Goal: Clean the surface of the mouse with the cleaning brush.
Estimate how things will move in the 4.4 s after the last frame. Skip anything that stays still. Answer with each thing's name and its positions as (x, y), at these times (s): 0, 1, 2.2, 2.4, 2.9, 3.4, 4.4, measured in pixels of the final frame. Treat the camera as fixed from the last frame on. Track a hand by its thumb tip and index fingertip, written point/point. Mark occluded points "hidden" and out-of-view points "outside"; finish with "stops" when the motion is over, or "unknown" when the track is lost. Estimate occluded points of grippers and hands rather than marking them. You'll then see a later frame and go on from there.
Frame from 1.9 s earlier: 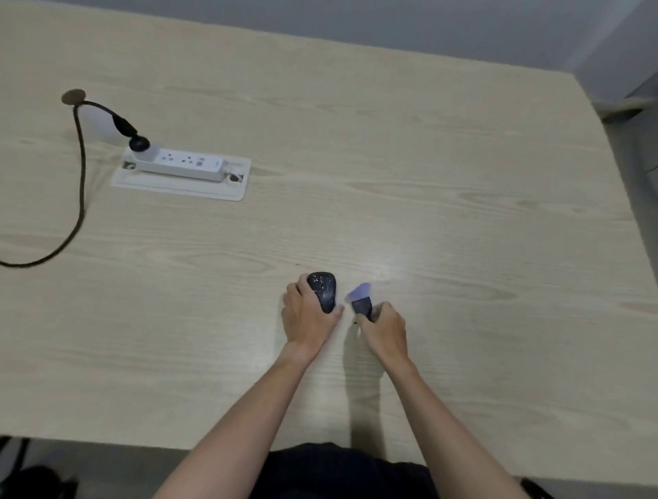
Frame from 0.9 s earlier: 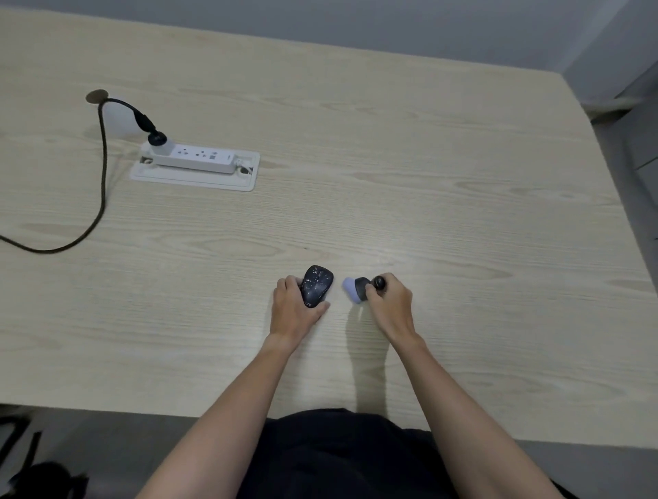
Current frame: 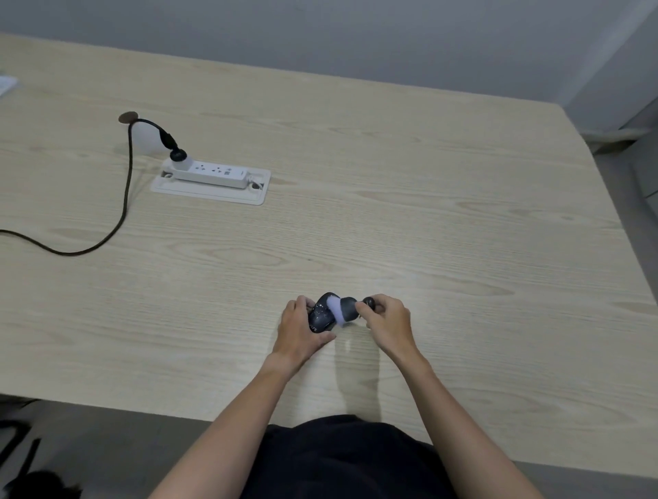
black wireless mouse: (322, 314) (317, 314) (314, 314) (313, 311) (303, 310) (307, 300) (306, 294)
black cleaning brush with lavender bristles: (349, 309) (335, 294) (326, 294) (328, 294) (321, 301) (331, 290) (337, 283)
left hand: (335, 336)/(316, 311) (322, 333)/(307, 308) (311, 334)/(304, 308) (313, 332)/(306, 305) (316, 327)/(303, 301) (315, 316)/(302, 301) (312, 309)/(300, 303)
right hand: (359, 305)/(369, 320) (346, 286)/(358, 297) (331, 289)/(342, 297) (333, 289)/(345, 298) (329, 293)/(339, 299) (338, 285)/(349, 294) (347, 279)/(355, 289)

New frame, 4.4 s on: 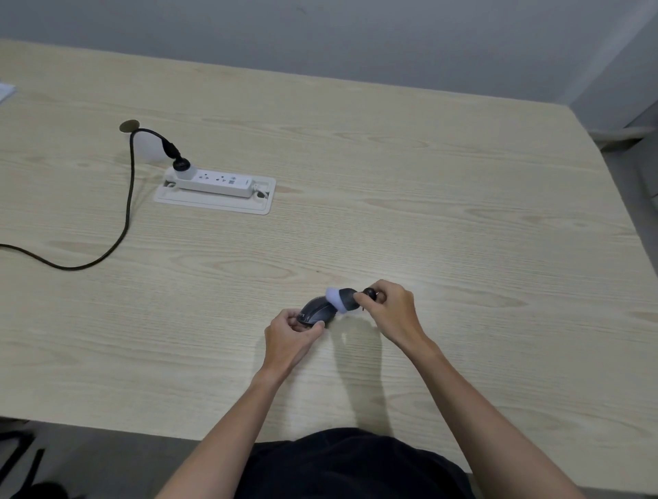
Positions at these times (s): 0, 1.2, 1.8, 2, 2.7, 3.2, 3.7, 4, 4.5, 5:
black wireless mouse: (317, 311) (330, 316) (326, 315) (325, 314) (327, 316) (323, 316) (331, 321) (329, 316) (332, 314) (336, 315)
black cleaning brush with lavender bristles: (349, 298) (354, 298) (359, 306) (364, 309) (364, 304) (351, 309) (361, 302) (362, 303) (362, 321) (358, 299)
left hand: (322, 325)/(310, 319) (326, 333)/(322, 307) (330, 337)/(313, 312) (330, 336)/(315, 314) (331, 337)/(314, 320) (331, 335)/(314, 319) (313, 337)/(324, 304) (306, 328)/(305, 298) (321, 308)/(322, 292) (316, 312)/(330, 292)
right hand: (358, 295)/(367, 304) (365, 293)/(383, 306) (368, 300)/(381, 311) (371, 306)/(383, 318) (371, 300)/(384, 311) (361, 304)/(374, 314) (367, 299)/(382, 307) (366, 300)/(383, 309) (370, 319)/(388, 326) (366, 301)/(380, 310)

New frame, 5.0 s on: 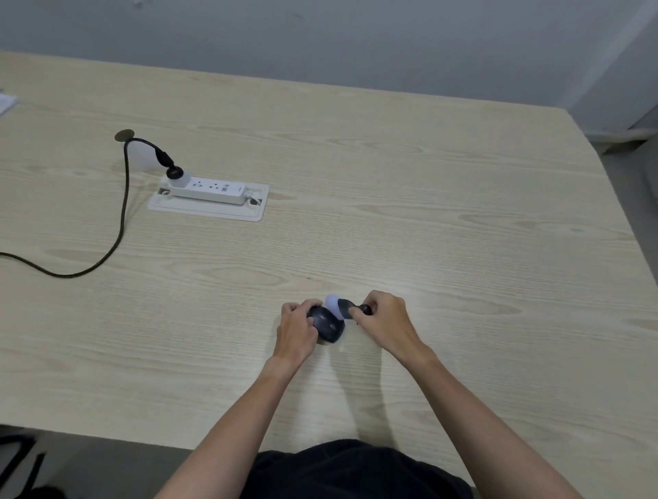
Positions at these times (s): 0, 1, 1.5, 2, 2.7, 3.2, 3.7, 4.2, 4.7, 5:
black wireless mouse: (325, 323) (322, 320) (328, 325) (322, 326) (323, 324) (323, 308) (341, 298) (347, 307) (348, 303) (349, 298)
black cleaning brush with lavender bristles: (347, 308) (341, 308) (346, 300) (343, 312) (345, 305) (353, 299) (374, 297) (376, 299) (383, 300) (376, 298)
left hand: (305, 320)/(319, 300) (337, 330)/(305, 307) (332, 344)/(321, 304) (342, 345)/(311, 320) (329, 349)/(314, 322) (324, 330)/(319, 305) (335, 319)/(332, 291) (319, 313)/(342, 286) (342, 310)/(327, 286) (367, 313)/(339, 289)
right hand: (354, 310)/(368, 319) (351, 299)/(358, 309) (354, 293)/(363, 304) (351, 302)/(360, 312) (352, 296)/(363, 307) (363, 295)/(373, 308) (384, 293)/(393, 303) (385, 297)/(395, 310) (391, 297)/(406, 308) (385, 292)/(399, 304)

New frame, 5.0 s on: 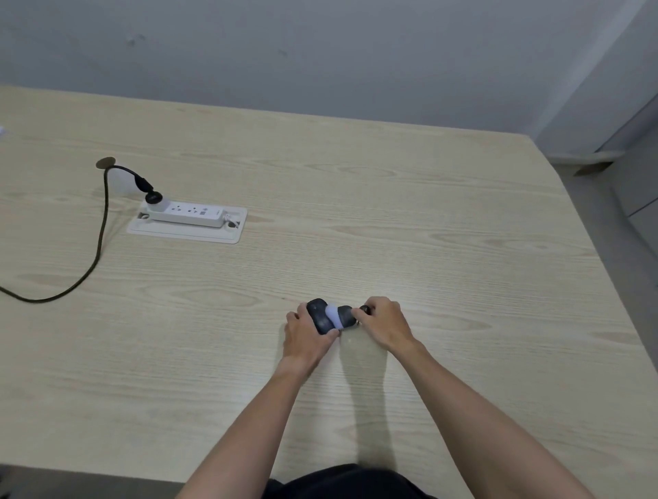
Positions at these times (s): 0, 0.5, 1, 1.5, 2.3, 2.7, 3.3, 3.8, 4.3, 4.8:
black wireless mouse: (321, 317) (323, 312) (326, 313) (329, 315) (333, 322) (333, 322) (335, 319) (331, 318) stops
black cleaning brush with lavender bristles: (347, 316) (347, 300) (351, 303) (352, 299) (348, 302) (351, 306) (366, 305) (360, 317) (359, 309) (345, 313)
left hand: (338, 331)/(311, 308) (336, 330)/(312, 304) (328, 332)/(316, 316) (327, 335)/(318, 315) (322, 337)/(322, 311) (321, 338)/(324, 313) (320, 338)/(324, 316) (324, 338)/(324, 317) (331, 336)/(318, 320) (331, 334)/(317, 323)
right hand: (356, 310)/(368, 321) (356, 297)/(368, 310) (362, 300)/(372, 310) (360, 294)/(373, 304) (358, 296)/(370, 307) (363, 301)/(374, 315) (374, 299)/(384, 313) (370, 311)/(380, 323) (366, 305)/(376, 316) (353, 309)/(362, 317)

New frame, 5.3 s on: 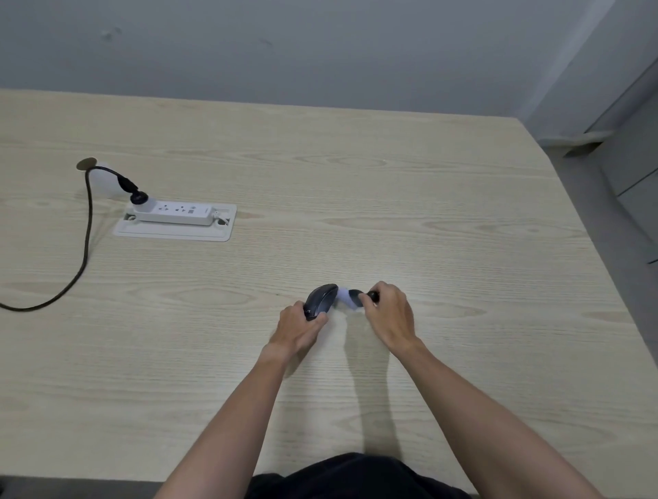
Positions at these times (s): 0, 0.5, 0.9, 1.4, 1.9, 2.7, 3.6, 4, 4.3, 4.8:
black wireless mouse: (321, 300) (319, 304) (321, 311) (334, 313) (333, 321) (324, 322) (329, 323) (327, 318) stops
black cleaning brush with lavender bristles: (356, 298) (343, 300) (341, 305) (356, 299) (350, 308) (350, 314) (356, 309) (346, 300) (348, 292) (340, 301)
left hand: (324, 315)/(312, 320) (324, 318)/(312, 321) (329, 330)/(311, 321) (334, 328)/(323, 301) (315, 330)/(325, 306) (338, 325)/(304, 302) (342, 345)/(326, 305) (337, 342)/(326, 294) (334, 343)/(321, 293) (335, 344)/(320, 294)
right hand: (362, 295)/(370, 302) (352, 295)/(359, 303) (349, 297)/(357, 305) (363, 291)/(372, 299) (359, 298)/(368, 308) (359, 304)/(367, 314) (363, 302)/(371, 311) (355, 294)/(360, 303) (354, 285)/(361, 295) (347, 291)/(354, 301)

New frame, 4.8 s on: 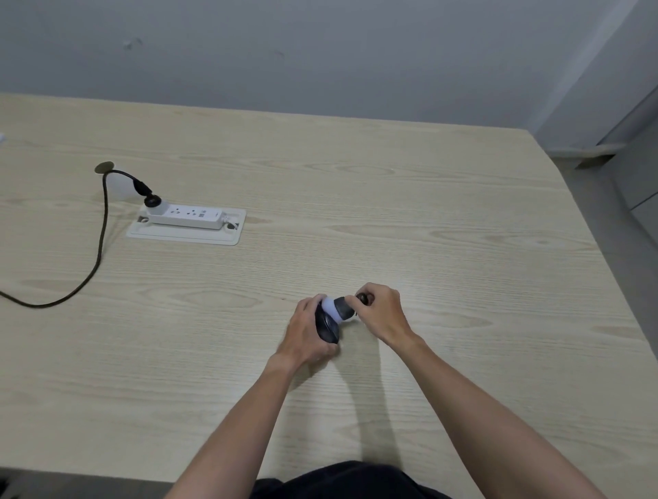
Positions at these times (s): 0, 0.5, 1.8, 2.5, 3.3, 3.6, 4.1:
black cleaning brush with lavender bristles: (344, 307) (355, 308) (345, 322) (344, 324) (343, 317) (351, 317) (344, 320)
left hand: (338, 350)/(325, 300) (333, 347)/(315, 298) (322, 349)/(322, 313) (322, 333)/(309, 322) (315, 345)/(309, 311) (304, 340)/(309, 309) (313, 325)/(331, 303)
right hand: (352, 297)/(359, 308) (358, 301)/(365, 307) (350, 315)/(357, 322) (352, 317)/(361, 323) (349, 313)/(356, 319) (359, 313)/(366, 320) (352, 320)/(359, 324)

